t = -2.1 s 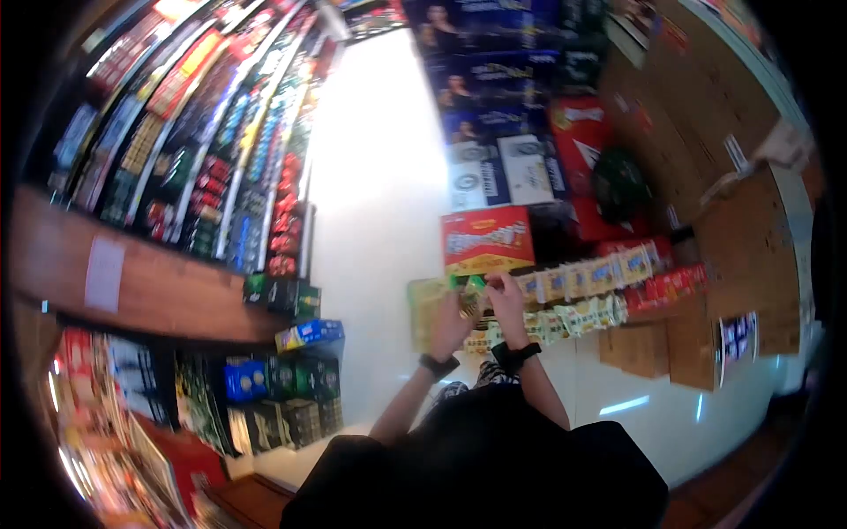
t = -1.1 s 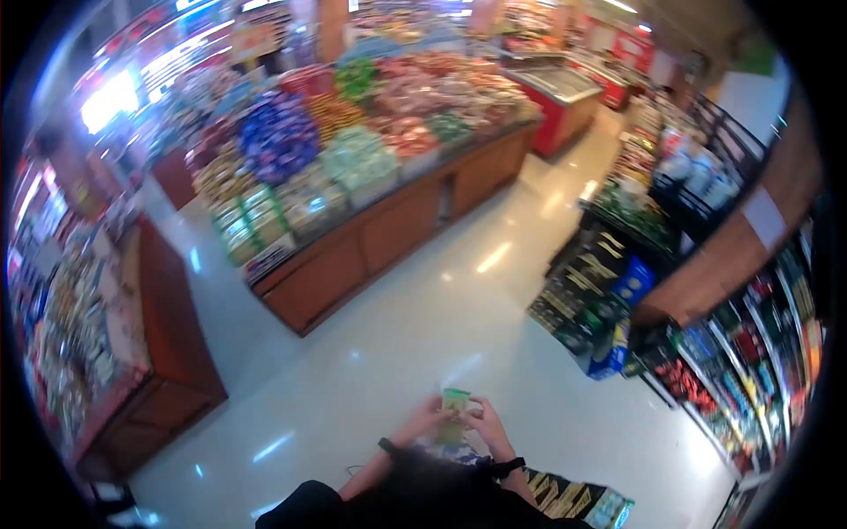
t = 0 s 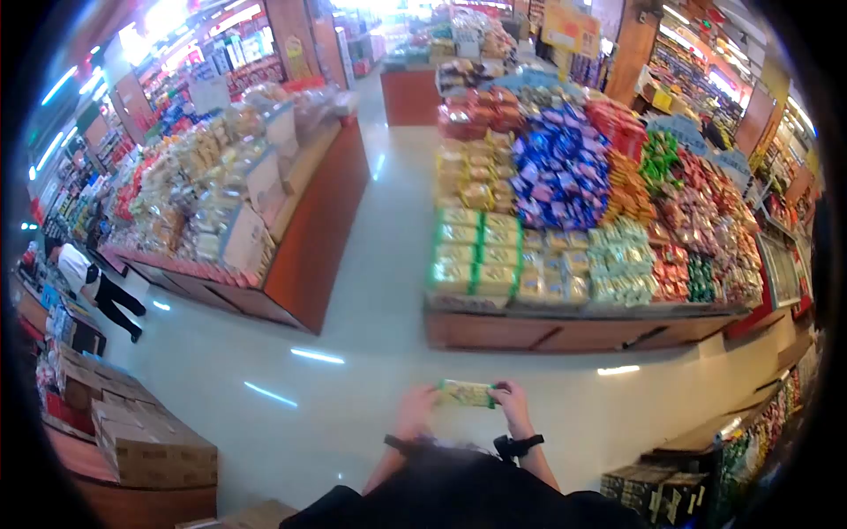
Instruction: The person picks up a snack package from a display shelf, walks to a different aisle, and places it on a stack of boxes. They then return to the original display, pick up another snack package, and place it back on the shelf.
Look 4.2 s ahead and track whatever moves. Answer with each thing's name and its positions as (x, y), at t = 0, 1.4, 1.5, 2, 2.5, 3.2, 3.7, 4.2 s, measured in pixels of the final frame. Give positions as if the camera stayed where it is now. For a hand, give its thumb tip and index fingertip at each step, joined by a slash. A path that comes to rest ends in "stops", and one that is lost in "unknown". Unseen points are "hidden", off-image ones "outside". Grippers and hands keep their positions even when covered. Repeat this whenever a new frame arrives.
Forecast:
green-edged yellow snack pack: (467, 394) (451, 256) (450, 255) (455, 249) (470, 246) (470, 246) hidden hidden
left hand: (435, 394)/(436, 387) (436, 234)/(436, 234) (436, 234)/(436, 237) (434, 227)/(436, 229) (414, 285)/(416, 288) (445, 448)/(448, 449) outside outside
right hand: (490, 390)/(493, 384) (477, 240)/(479, 232) (478, 236)/(481, 229) (470, 232)/(476, 227) (449, 299)/(455, 298) (441, 489)/(446, 489) outside outside

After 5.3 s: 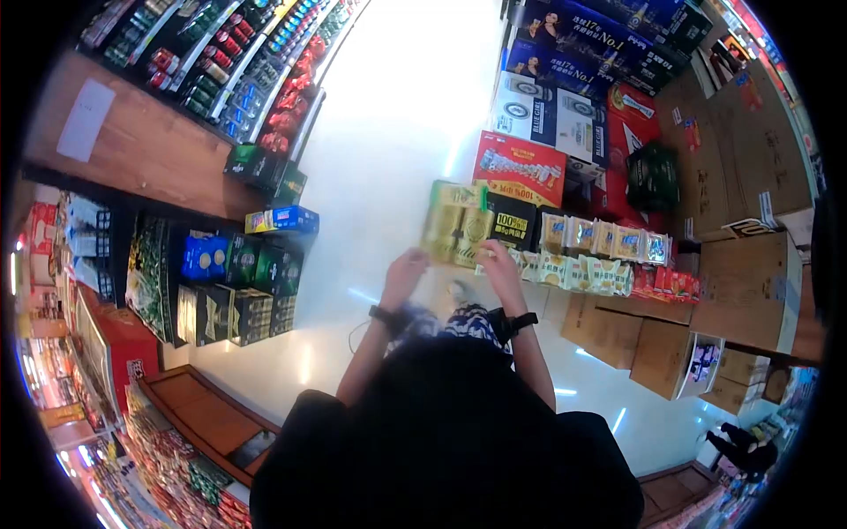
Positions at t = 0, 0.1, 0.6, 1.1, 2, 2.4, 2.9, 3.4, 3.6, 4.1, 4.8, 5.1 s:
green-edged yellow snack pack: (458, 197) (458, 197) (456, 207) (436, 233) (393, 314) (376, 399) (366, 500) outside outside outside outside outside
left hand: (424, 260)/(425, 258) (421, 241)/(421, 239) (427, 193)/(429, 182) (412, 246)/(417, 243) (411, 339)/(410, 325) (359, 426)/(356, 412) (374, 525)/(375, 519) outside outside outside outside outside
right hand: (483, 258)/(481, 246) (476, 243)/(478, 228) (445, 232)/(453, 221) (421, 240)/(425, 229) (414, 337)/(404, 325) (388, 418)/(367, 413) (361, 511)/(349, 512) outside outside outside outside outside

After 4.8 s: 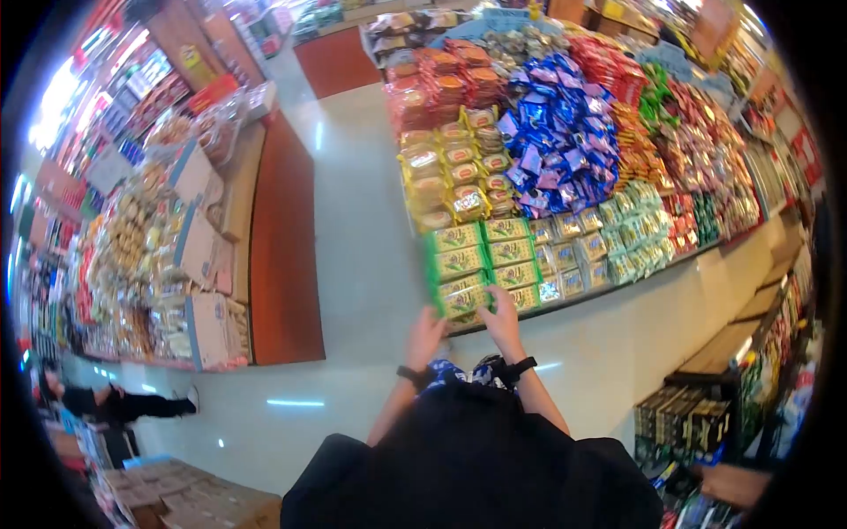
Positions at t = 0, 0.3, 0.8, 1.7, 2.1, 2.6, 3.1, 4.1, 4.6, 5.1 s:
small pale mint snack packet: hidden hidden hidden hidden hidden outside outside outside (648, 516) (652, 463)
left hand: (445, 319)/(437, 313) (445, 304)/(438, 296) (446, 333)/(443, 328) outside outside outside outside outside (646, 522)/(648, 515) (650, 469)/(647, 463)
right hand: (481, 308)/(488, 289) (472, 297)/(479, 279) (480, 333)/(484, 319) outside outside outside outside outside (649, 522)/(653, 516) (659, 471)/(659, 465)

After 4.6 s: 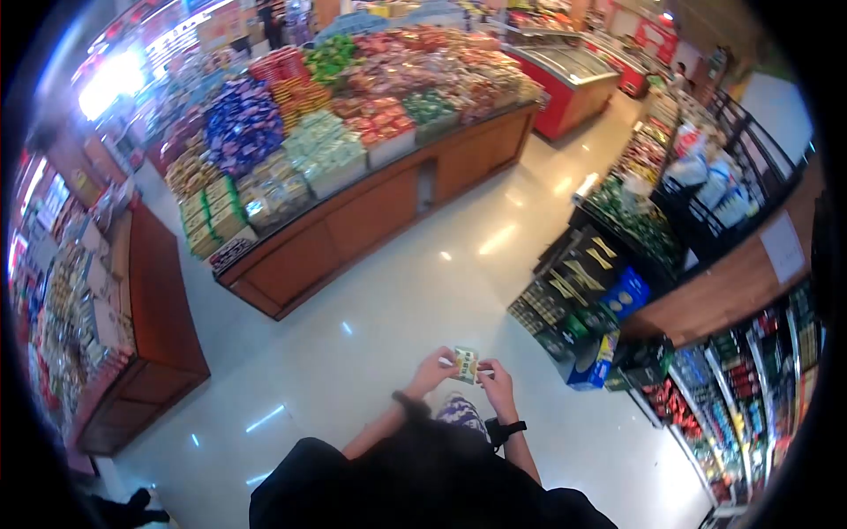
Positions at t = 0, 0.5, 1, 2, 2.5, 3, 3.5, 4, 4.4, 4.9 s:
small pale mint snack packet: (464, 365) (404, 293) (360, 216) (291, 155) (295, 154) hidden hidden hidden hidden hidden
left hand: (458, 371)/(454, 360) (399, 297)/(394, 294) (357, 220)/(352, 220) (289, 163)/(286, 161) (293, 157)/(289, 157) (315, 159)/(316, 159) (350, 274)/(355, 276) (372, 402)/(376, 405) (410, 514)/(412, 514) outside
right hand: (480, 375)/(481, 365) (416, 295)/(415, 290) (370, 213)/(368, 210) (293, 153)/(292, 151) (293, 157)/(293, 154) (324, 177)/(327, 178) (346, 289)/(353, 292) (343, 419)/(352, 423) (369, 519)/(373, 521) outside

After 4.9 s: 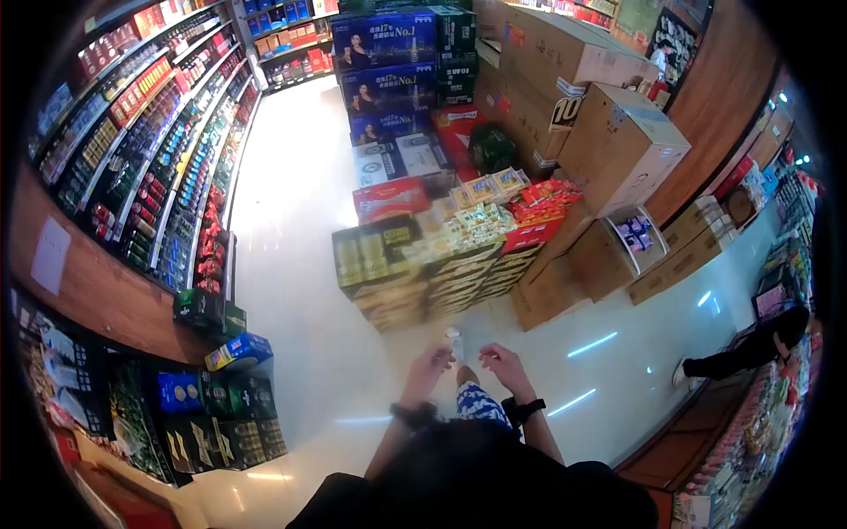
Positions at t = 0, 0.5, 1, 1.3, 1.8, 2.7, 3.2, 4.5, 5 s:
small pale mint snack packet: hidden (473, 212) (471, 207) (468, 206) (417, 246) (390, 503) outside outside outside
left hand: (447, 357)/(449, 352) (453, 242)/(454, 239) (464, 221)/(462, 218) (459, 220)/(449, 213) (414, 257)/(399, 251) (393, 514)/(387, 517) outside outside unknown
right hand: (486, 358)/(483, 353) (490, 234)/(489, 224) (484, 208)/(483, 201) (484, 205)/(482, 198) (430, 236)/(424, 228) (378, 498)/(373, 498) outside outside unknown

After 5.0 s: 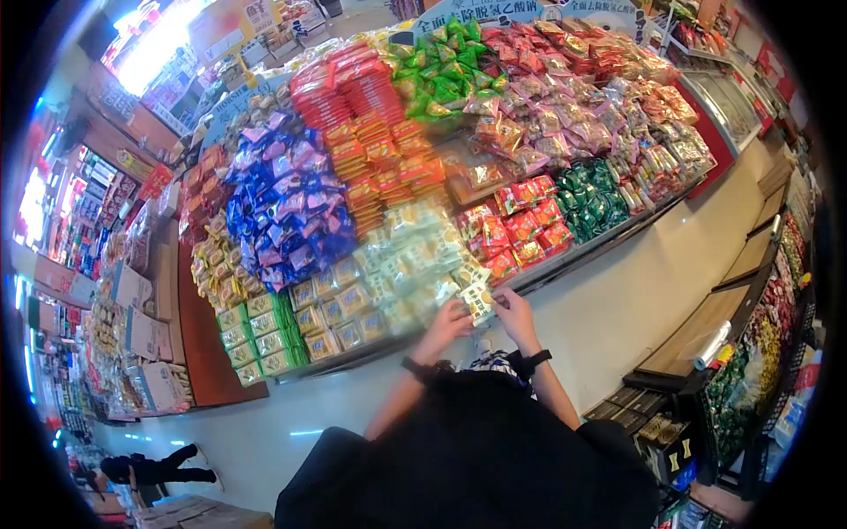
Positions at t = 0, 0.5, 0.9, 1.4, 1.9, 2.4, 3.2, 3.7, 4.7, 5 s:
small pale mint snack packet: (478, 303) (468, 277) (463, 274) (449, 298) (449, 298) hidden hidden hidden hidden hidden
left hand: (471, 318)/(465, 302) (471, 289)/(454, 274) (470, 286)/(454, 273) (467, 307)/(457, 302) (445, 406)/(445, 401) (461, 489)/(462, 485) outside outside outside outside
right hand: (494, 304)/(494, 297) (484, 267)/(486, 261) (474, 272)/(480, 268) (490, 290)/(497, 281) (458, 415)/(463, 412) (457, 514)/(463, 511) outside outside outside outside

